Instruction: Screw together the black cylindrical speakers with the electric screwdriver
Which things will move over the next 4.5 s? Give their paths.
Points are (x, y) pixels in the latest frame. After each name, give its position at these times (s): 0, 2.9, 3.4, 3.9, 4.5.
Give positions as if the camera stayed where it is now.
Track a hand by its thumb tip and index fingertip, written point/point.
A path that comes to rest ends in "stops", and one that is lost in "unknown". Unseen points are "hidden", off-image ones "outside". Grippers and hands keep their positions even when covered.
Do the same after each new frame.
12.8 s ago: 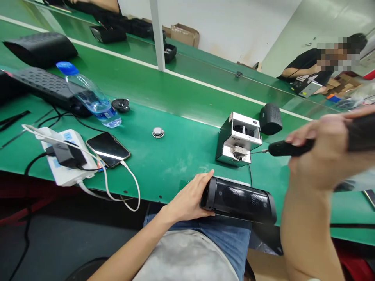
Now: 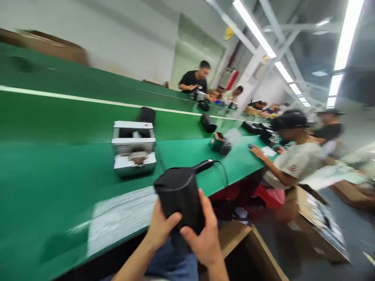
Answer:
black cylindrical speaker: (180, 205) (110, 224) (147, 202) stops
black electric screwdriver: (202, 166) hidden hidden hidden (164, 116)
left hand: (181, 211)/(174, 193) (16, 252)/(53, 216) (97, 211)/(109, 190) (123, 234)/(106, 189) (127, 243)/(105, 189)

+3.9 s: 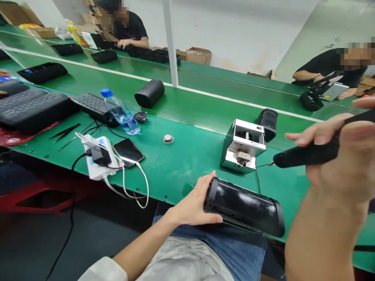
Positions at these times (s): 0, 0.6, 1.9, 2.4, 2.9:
black electric screwdriver: hidden (306, 126) hidden hidden (256, 145)

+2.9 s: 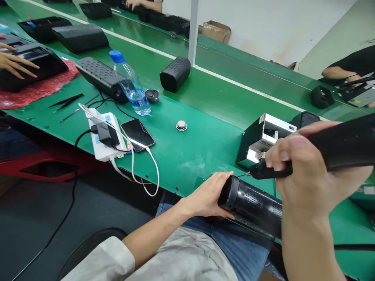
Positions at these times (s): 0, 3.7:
black electric screwdriver: (316, 152) outside
left hand: (235, 222)/(236, 173) (227, 212)/(231, 176)
right hand: (286, 142)/(301, 139) (368, 157)/(358, 153)

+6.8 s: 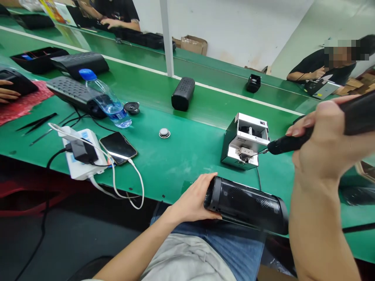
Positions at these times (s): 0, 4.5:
black electric screwdriver: (325, 129) (364, 137)
right hand: (321, 111)/(330, 107) (368, 113)/outside

